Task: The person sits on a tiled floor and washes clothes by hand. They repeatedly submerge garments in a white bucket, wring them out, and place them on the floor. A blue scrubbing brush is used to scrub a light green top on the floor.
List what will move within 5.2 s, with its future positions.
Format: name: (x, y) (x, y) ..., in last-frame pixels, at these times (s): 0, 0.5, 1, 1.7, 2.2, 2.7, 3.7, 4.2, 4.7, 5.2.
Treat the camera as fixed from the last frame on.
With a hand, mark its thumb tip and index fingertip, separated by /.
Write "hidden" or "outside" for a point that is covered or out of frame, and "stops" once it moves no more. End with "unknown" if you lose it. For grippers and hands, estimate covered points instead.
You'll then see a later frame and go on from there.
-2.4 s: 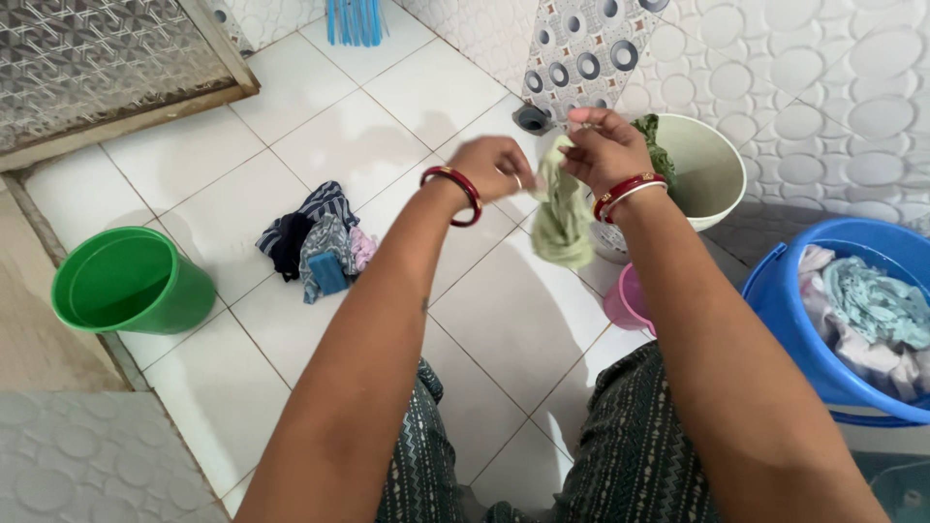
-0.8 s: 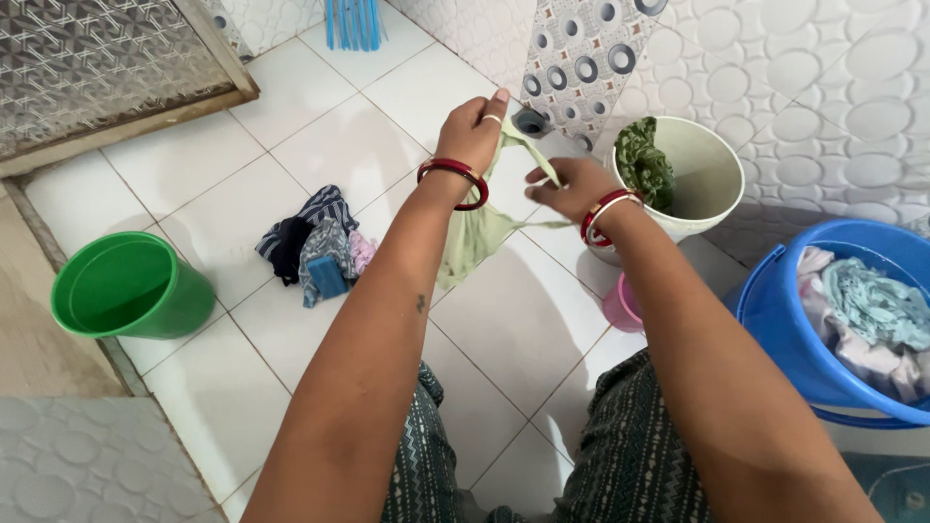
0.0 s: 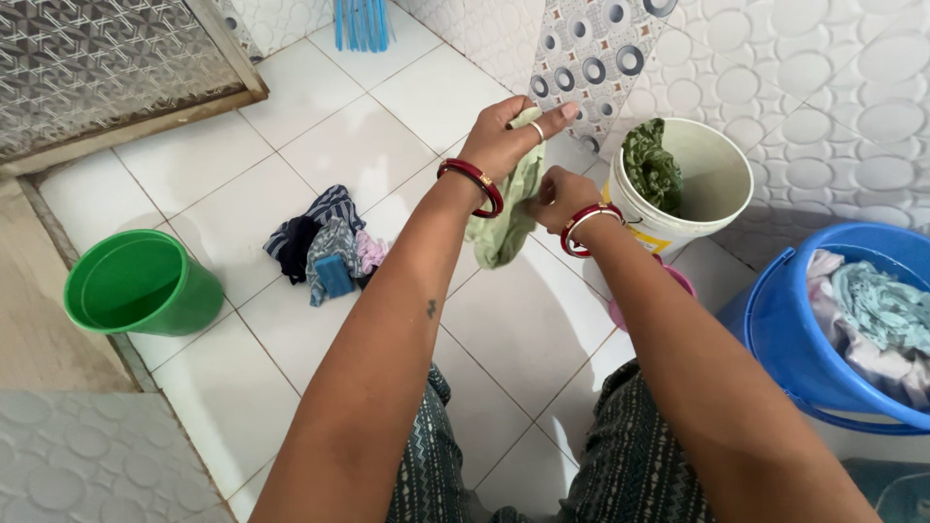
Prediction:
light green camisole top: (511, 206) (522, 195) (522, 182) (518, 178) (514, 196) (513, 190) (516, 163) (509, 195) (522, 236) (506, 208)
left hand: (571, 111)/(545, 137) (498, 143)/(475, 117) (439, 135)/(421, 126) (454, 90)/(468, 113) (462, 153)/(460, 140) (459, 146)/(444, 146) (488, 104)/(505, 118) (470, 108)/(477, 133) (520, 196)/(506, 183) (488, 108)/(491, 97)
right hand: (524, 208)/(545, 194) (575, 158)/(569, 166) (594, 133)/(593, 133) (597, 142)/(597, 137) (572, 181)/(567, 144) (591, 160)/(583, 175) (555, 218)/(542, 193) (545, 194)/(551, 190) (530, 167)/(554, 166) (523, 221)/(547, 211)

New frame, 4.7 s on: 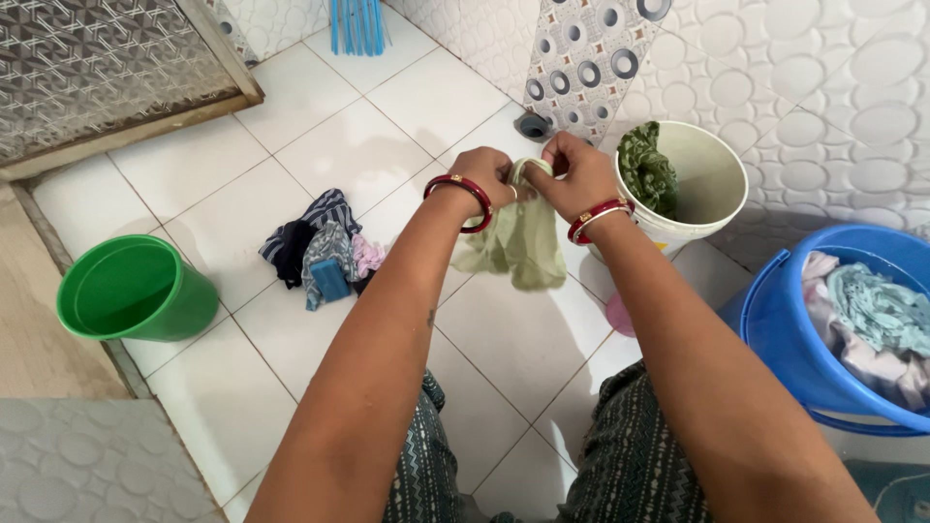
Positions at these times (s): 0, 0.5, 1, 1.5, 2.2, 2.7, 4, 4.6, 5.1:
light green camisole top: (520, 237) (503, 209) (509, 186) (491, 183) (506, 232) (510, 182) (488, 189) (488, 217) (485, 237)
left hand: (517, 197)/(503, 184) (485, 110)/(488, 98) (445, 81)/(439, 124) (422, 83)/(422, 133) (422, 163)/(431, 146) (395, 144)/(398, 136) (365, 125)/(375, 111) (401, 244)/(401, 243) (450, 301)/(450, 295)
right hand: (527, 168)/(551, 167) (521, 222)/(545, 211) (557, 164)/(570, 164) (540, 198)/(578, 217) (582, 191)/(592, 163) (641, 170)/(616, 153) (606, 146)/(601, 139) (589, 257)/(587, 255) (532, 288)/(531, 285)

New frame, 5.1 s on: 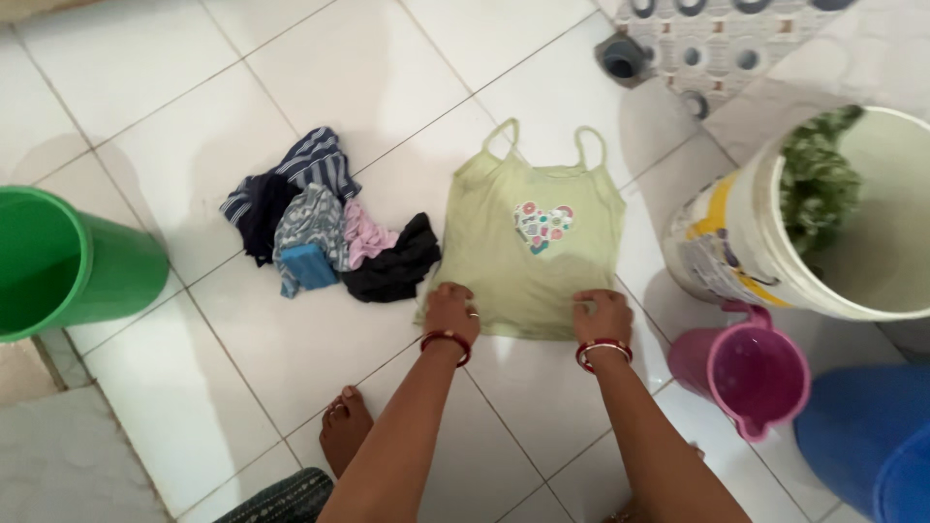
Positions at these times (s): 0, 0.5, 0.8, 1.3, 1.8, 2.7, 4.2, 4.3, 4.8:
light green camisole top: (532, 244) (537, 230) (537, 230) (537, 230) (537, 230) (537, 230) (531, 229) (534, 222) (532, 220)
blue scrubbing block: (308, 266) (308, 250) (310, 253) (459, 229) (565, 226) (547, 234) (527, 223) (556, 191) (549, 191)
left hand: (469, 310)/(471, 301) (310, 248)/(286, 239) (301, 256)/(288, 256) (459, 232)/(447, 228) (584, 245)/(584, 241) (587, 223)/(606, 225) (482, 286)/(467, 245) (484, 285)/(469, 243) (499, 247)/(485, 208)
right hand: (580, 306)/(579, 300) (375, 263)/(369, 249) (326, 264)/(331, 244) (480, 222)/(448, 223) (681, 256)/(662, 252) (646, 246)/(618, 243) (525, 241)/(534, 201) (539, 205)/(563, 174) (534, 208)/(559, 182)

